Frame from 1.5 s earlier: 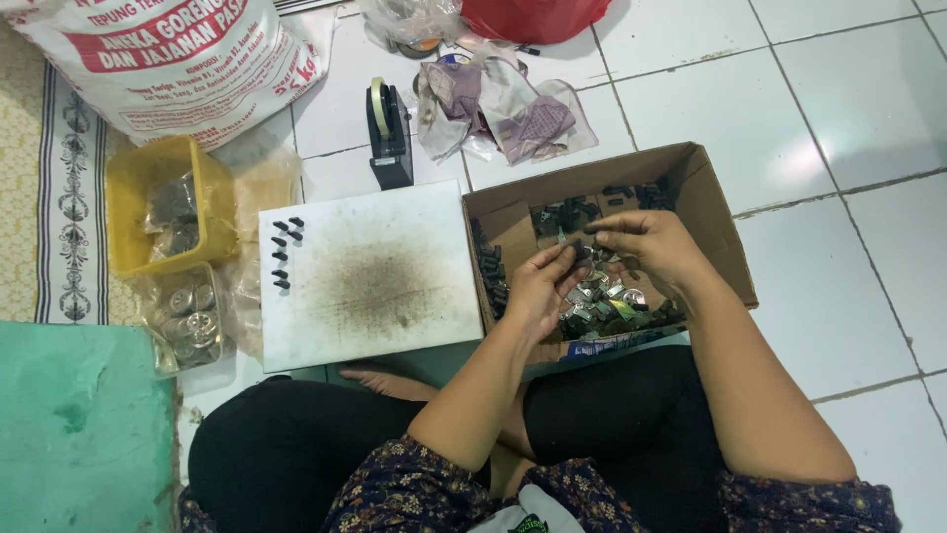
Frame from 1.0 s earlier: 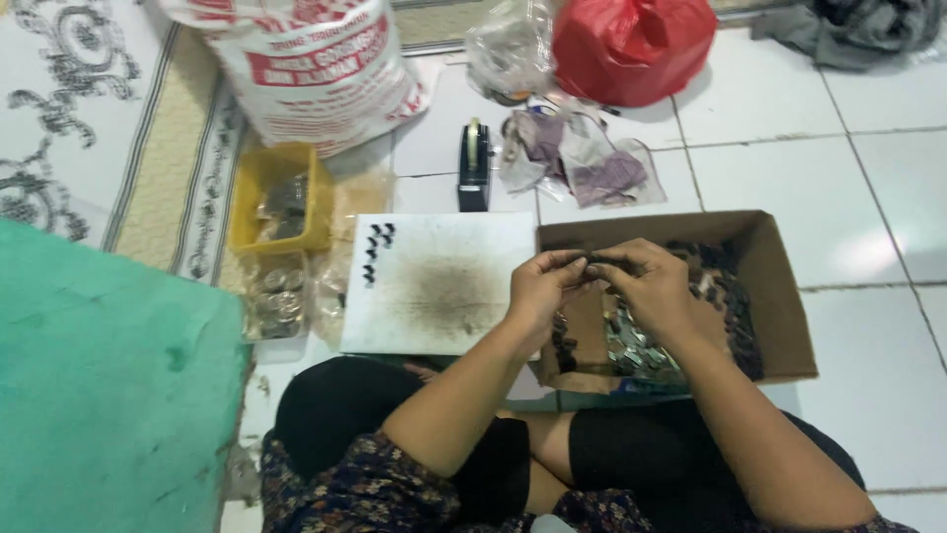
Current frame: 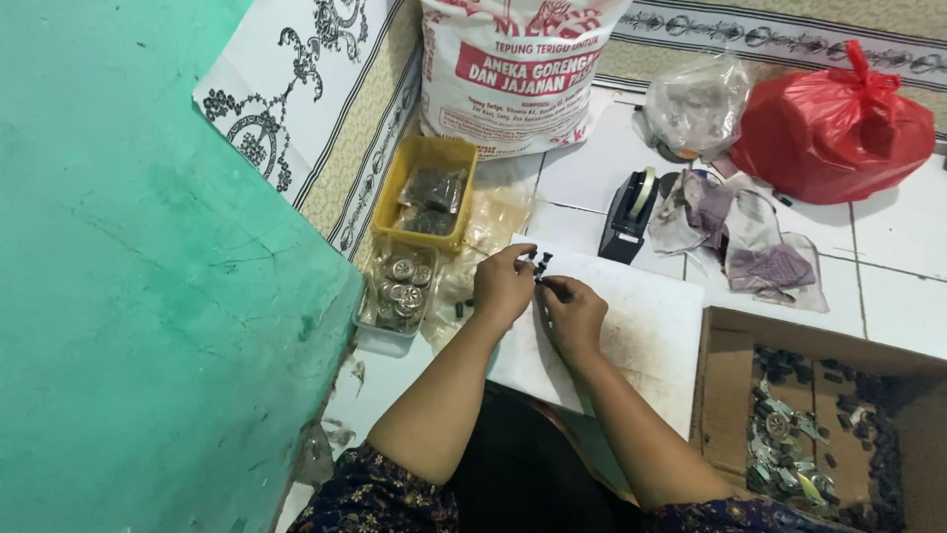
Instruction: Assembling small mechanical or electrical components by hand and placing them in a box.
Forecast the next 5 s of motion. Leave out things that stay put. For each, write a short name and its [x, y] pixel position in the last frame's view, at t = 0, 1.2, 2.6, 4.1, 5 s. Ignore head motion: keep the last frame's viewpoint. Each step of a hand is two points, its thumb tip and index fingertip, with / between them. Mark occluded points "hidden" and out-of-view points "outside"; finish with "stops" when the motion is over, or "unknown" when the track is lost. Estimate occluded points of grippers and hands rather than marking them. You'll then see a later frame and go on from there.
small black plastic component: [539, 277] hidden [563, 291] stops
small black plastic component: hidden hidden hidden [810, 393] [831, 419]
left hand: [526, 265]/[532, 250] [546, 273]/[551, 255] [844, 451]/[841, 428] [824, 406]/[823, 391] [834, 431]/[847, 416]
right hand: [546, 288]/[549, 279] [561, 292]/[565, 284] [856, 488]/[858, 472] [846, 402]/[848, 387] [846, 436]/[828, 423]

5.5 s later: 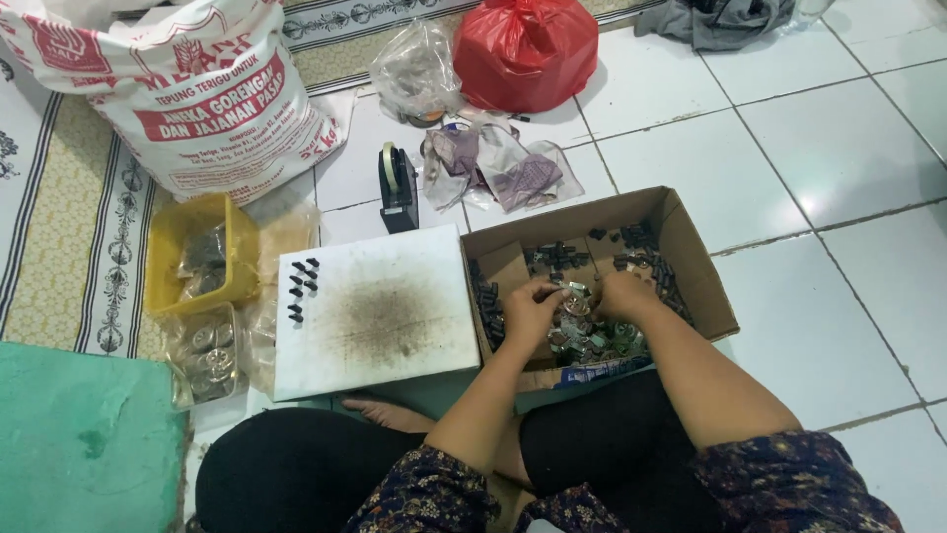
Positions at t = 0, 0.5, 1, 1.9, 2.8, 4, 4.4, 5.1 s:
small black plastic component: [559, 290] [552, 289] [569, 290] [573, 288] [534, 261] [528, 265] [541, 260] [585, 260]
left hand: [565, 292]/[557, 288] [564, 293]/[555, 285] [571, 285]/[571, 291] [574, 285]/[575, 286] [538, 259]/[535, 257] [538, 262]/[526, 256] [550, 263]/[537, 255] [586, 272]/[576, 256]
right hand: [585, 320]/[596, 308] [585, 316]/[586, 307] [579, 292]/[576, 278] [583, 293]/[579, 279] [584, 259]/[580, 249] [564, 261]/[570, 262] [571, 253]/[570, 250] [593, 257]/[595, 252]

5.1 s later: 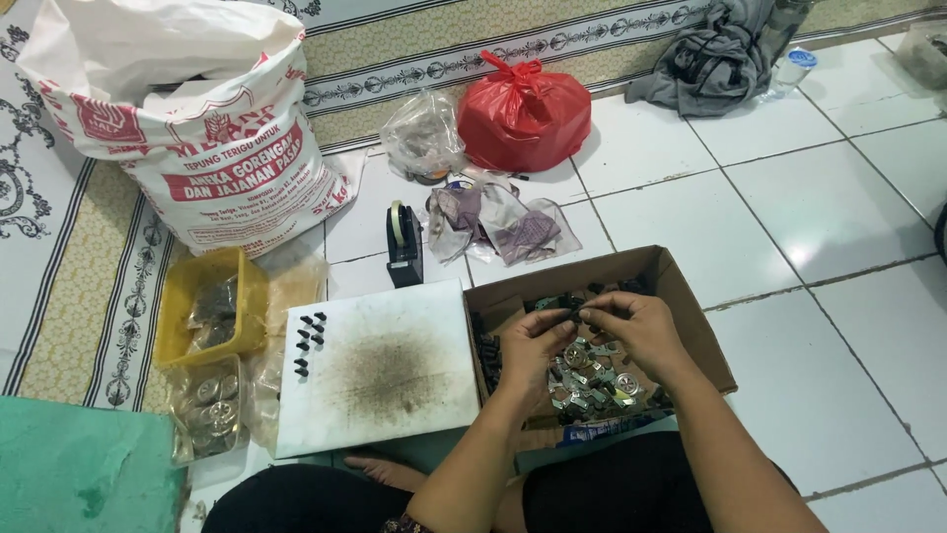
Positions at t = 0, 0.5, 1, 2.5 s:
small black plastic component: [574, 312] [569, 321] [578, 323] [472, 298]
left hand: [575, 323]/[566, 308] [571, 328]/[563, 318] [580, 332]/[570, 317] [473, 303]/[470, 290]
right hand: [581, 310]/[583, 305] [580, 320]/[578, 314] [585, 327]/[582, 318] [469, 309]/[476, 293]

